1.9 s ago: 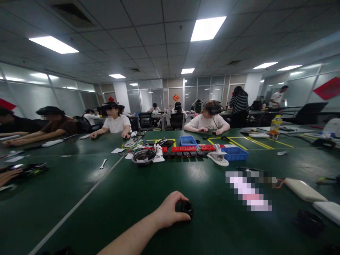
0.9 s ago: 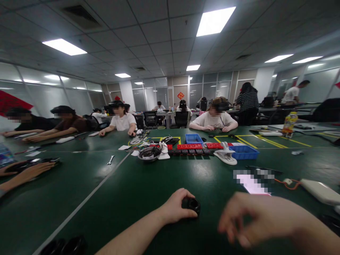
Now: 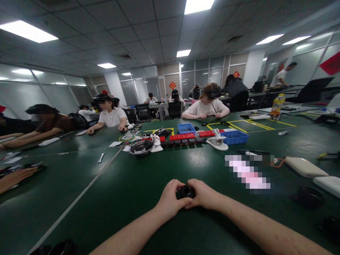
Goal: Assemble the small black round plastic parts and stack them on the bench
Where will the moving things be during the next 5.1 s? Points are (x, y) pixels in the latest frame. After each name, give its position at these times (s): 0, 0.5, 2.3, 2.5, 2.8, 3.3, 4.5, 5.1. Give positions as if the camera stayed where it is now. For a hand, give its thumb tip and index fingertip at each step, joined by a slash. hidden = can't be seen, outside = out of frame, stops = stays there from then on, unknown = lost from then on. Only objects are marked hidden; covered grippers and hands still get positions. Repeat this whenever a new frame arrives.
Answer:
left hand: (190, 201)/(185, 190) (189, 199)/(186, 188) (189, 207)/(187, 191) (189, 206)/(187, 191) (189, 205)/(188, 191) (190, 204)/(187, 191) (188, 198)/(189, 183) (191, 198)/(188, 187)
right hand: (187, 209)/(190, 193) (189, 207)/(184, 188) unknown

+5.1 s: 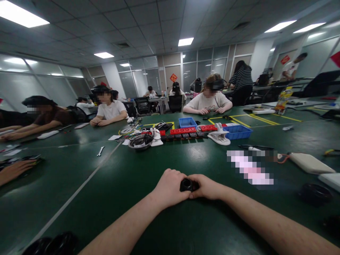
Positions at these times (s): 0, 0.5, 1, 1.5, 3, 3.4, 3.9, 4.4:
right hand: (191, 199)/(185, 188) (190, 200)/(186, 188) (190, 199)/(186, 188) (192, 200)/(186, 188) (193, 195)/(187, 187) (193, 195)/(188, 186) (192, 195)/(188, 186) (192, 198)/(193, 184)

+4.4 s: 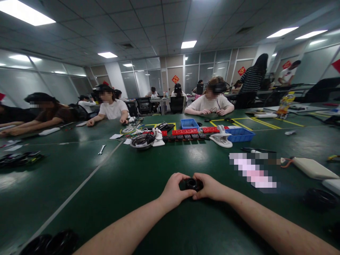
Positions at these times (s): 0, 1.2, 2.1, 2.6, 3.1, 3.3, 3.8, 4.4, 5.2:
right hand: (194, 200)/(196, 186) (197, 198)/(191, 188) (197, 198)/(191, 189) (197, 198)/(191, 189) (196, 199)/(192, 187) (196, 199)/(194, 187) (189, 189)/(193, 184) (194, 193)/(188, 170) (198, 198)/(191, 189)

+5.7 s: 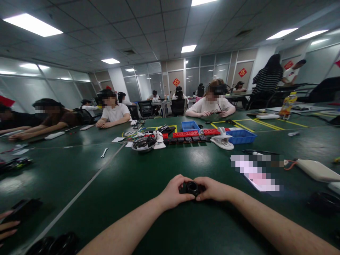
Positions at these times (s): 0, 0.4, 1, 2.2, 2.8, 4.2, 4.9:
left hand: (195, 198)/(193, 184) (194, 199)/(193, 185) (194, 194)/(190, 183) (195, 200)/(193, 186) (194, 199)/(194, 186) (191, 192)/(189, 180) (193, 195)/(193, 182)
right hand: (198, 201)/(192, 192) (198, 201)/(192, 191) (192, 200)/(195, 188) (197, 204)/(190, 192) (199, 204)/(193, 194) (193, 197)/(188, 181) (196, 198)/(191, 188)

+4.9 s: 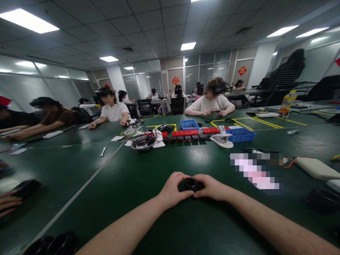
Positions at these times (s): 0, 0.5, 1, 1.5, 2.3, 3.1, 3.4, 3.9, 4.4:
left hand: (193, 193)/(192, 180) (194, 193)/(193, 180) (194, 194)/(193, 180) (192, 190)/(188, 179) (193, 199)/(192, 185) (194, 200)/(192, 185) (194, 199)/(192, 186) (195, 198)/(191, 185) (192, 190)/(187, 180)
right hand: (195, 197)/(191, 187) (195, 197)/(190, 186) (195, 197)/(191, 187) (189, 193)/(194, 184) (197, 202)/(192, 192) (198, 203)/(193, 192) (199, 203)/(194, 192) (197, 203)/(195, 191) (189, 193)/(195, 185)

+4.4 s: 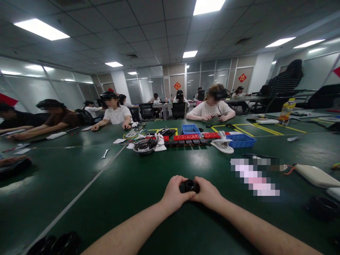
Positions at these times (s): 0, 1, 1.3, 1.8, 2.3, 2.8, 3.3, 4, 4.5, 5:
left hand: (193, 194)/(188, 184) (193, 197)/(190, 185) (194, 198)/(192, 185) (194, 197)/(191, 185) (195, 197)/(191, 185) (191, 192)/(187, 183) (192, 198)/(189, 185) (194, 203)/(192, 189) (194, 202)/(192, 189) (194, 197)/(189, 185)
right hand: (189, 197)/(195, 189) (196, 200)/(191, 191) (195, 200)/(192, 191) (195, 199)/(191, 191) (195, 200)/(194, 191) (190, 193)/(194, 190) (197, 203)/(189, 187) (197, 203)/(192, 196) (196, 203)/(192, 195) (191, 201)/(197, 191)

